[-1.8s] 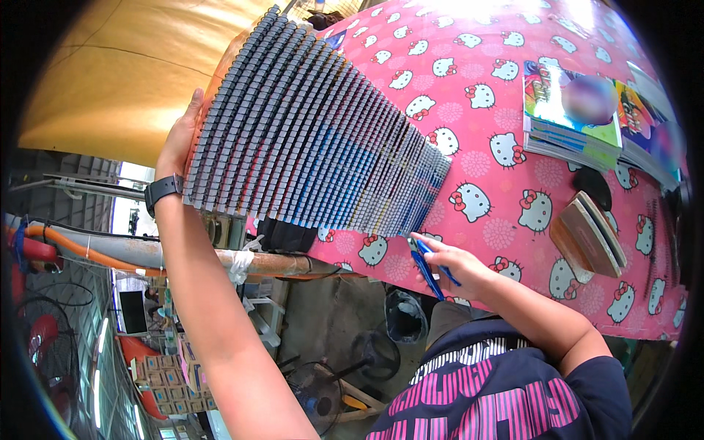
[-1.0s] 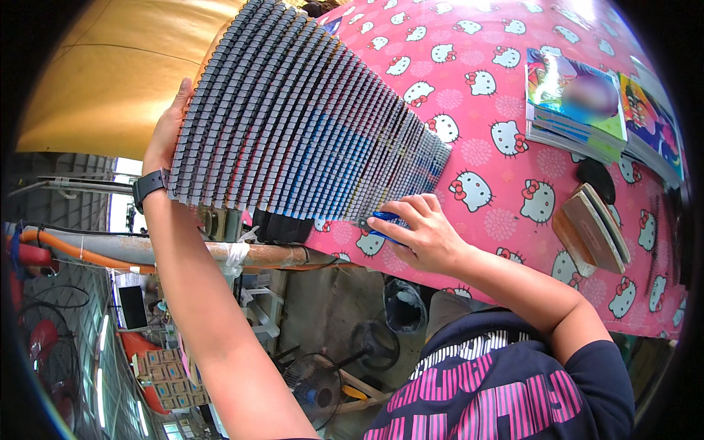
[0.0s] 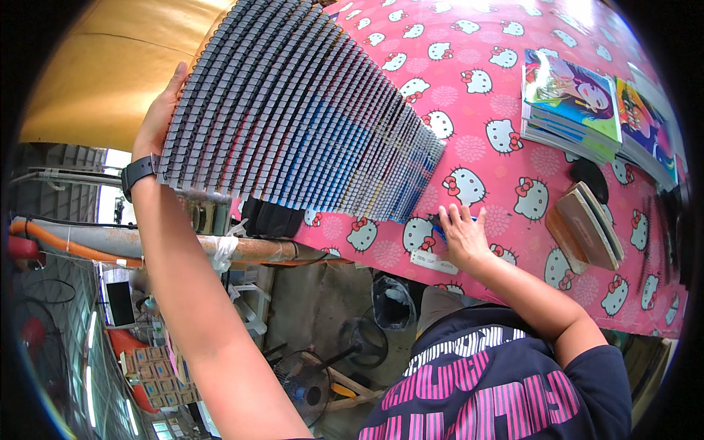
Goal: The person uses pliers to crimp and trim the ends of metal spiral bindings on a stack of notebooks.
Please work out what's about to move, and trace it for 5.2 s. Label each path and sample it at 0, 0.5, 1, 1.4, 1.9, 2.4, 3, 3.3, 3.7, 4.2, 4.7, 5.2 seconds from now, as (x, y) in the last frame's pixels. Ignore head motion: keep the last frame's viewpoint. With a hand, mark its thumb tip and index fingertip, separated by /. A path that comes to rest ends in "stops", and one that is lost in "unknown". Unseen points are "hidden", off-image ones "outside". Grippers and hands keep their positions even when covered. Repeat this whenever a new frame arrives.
blue-handled pliers: (442, 225) (427, 234) (387, 225) (389, 221) (388, 221) (388, 221) (388, 225) (391, 224) (400, 229) (397, 225) (399, 222) (402, 219)
right hand: (447, 242)/(447, 207) (431, 218)/(409, 219) (390, 234)/(379, 209) (385, 229)/(378, 220) (395, 234)/(381, 207) (391, 236)/(380, 213) (390, 236)/(380, 215) (390, 235)/(383, 214) (390, 220)/(383, 224) (396, 229)/(387, 219) (408, 235)/(390, 213) (407, 229)/(393, 209)

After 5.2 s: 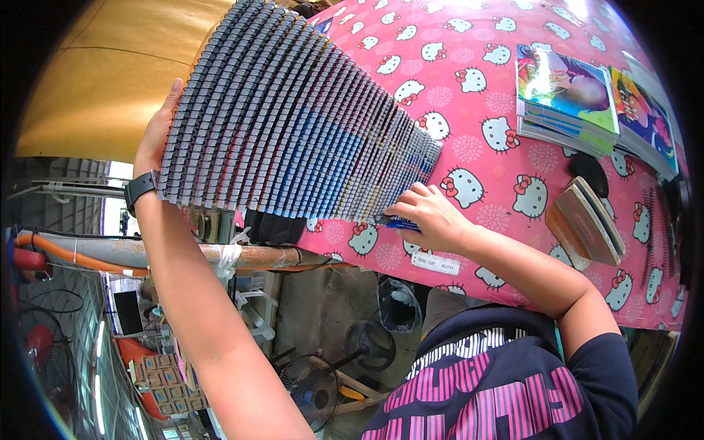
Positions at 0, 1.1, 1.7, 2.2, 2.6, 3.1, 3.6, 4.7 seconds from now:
blue-handled pliers: (399, 222) (398, 222) (401, 220) (412, 232) (404, 226) (401, 225) (397, 223) (409, 240)
right hand: (405, 232)/(391, 213) (403, 235)/(389, 215) (410, 233)/(392, 214) (402, 232)/(394, 224) (409, 234)/(393, 217) (410, 235)/(393, 218) (407, 231)/(393, 220) (399, 241)/(395, 235)

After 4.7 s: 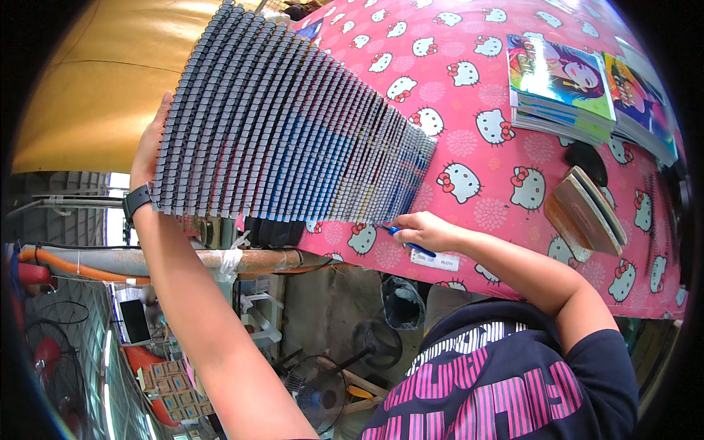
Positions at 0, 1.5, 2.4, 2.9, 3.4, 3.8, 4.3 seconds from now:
blue-handled pliers: (407, 239) (405, 224) (407, 224) (409, 221) stops
right hand: (397, 240)/(393, 234) (407, 236)/(403, 216) (414, 234)/(404, 209) (415, 234)/(410, 211) (410, 233)/(412, 222) (423, 235)/(416, 210) (422, 226)/(410, 207)

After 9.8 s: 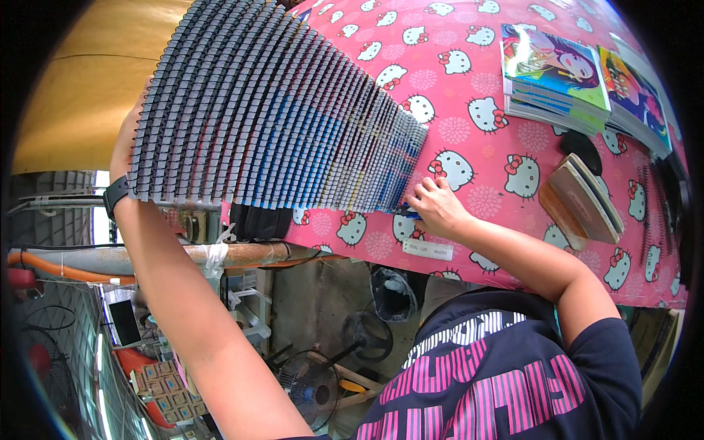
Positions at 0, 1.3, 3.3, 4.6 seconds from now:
blue-handled pliers: (410, 211) (428, 211) (500, 185) (500, 185)
tall stack of spiral notebooks: (263, 118) (263, 118) (310, 97) (334, 95)
left hand: (146, 81)/(178, 87) (148, 76)/(179, 85) (321, 160)/(331, 148) (373, 189)/(381, 177)
right hand: (421, 222)/(412, 199) (407, 213)/(422, 217) (418, 151)/(434, 142) (426, 136)/(420, 139)

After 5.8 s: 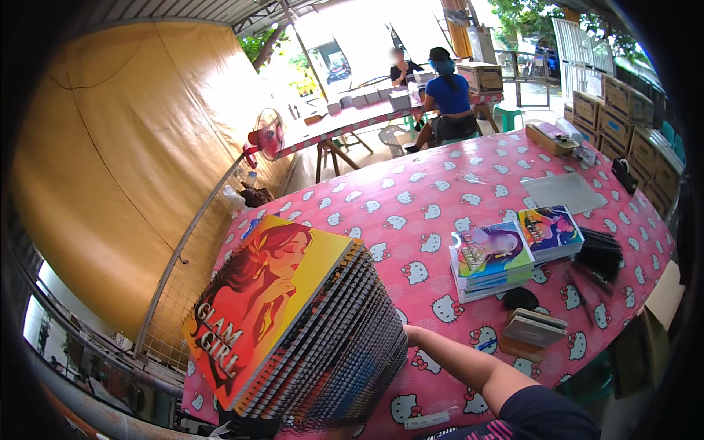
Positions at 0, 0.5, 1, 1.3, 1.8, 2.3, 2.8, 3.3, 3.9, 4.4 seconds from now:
blue-handled pliers: (484, 345) (484, 345) (484, 345) (484, 345) (484, 345) (457, 384) (394, 431) outside (361, 375) (352, 358)
tall stack of spiral notebooks: (303, 328) (297, 332) (296, 342) (294, 329) (295, 319) (311, 323) (311, 323) (311, 323) (310, 316) (305, 326)
left hand: (324, 394)/(324, 385) (338, 414)/(336, 405) (342, 421)/(336, 415) (343, 415)/(338, 409) (362, 416)/(355, 409) (385, 420)/(375, 411) (418, 422)/(406, 408) (430, 436)/(421, 422) (172, 315)/(204, 279) (181, 311)/(211, 277)

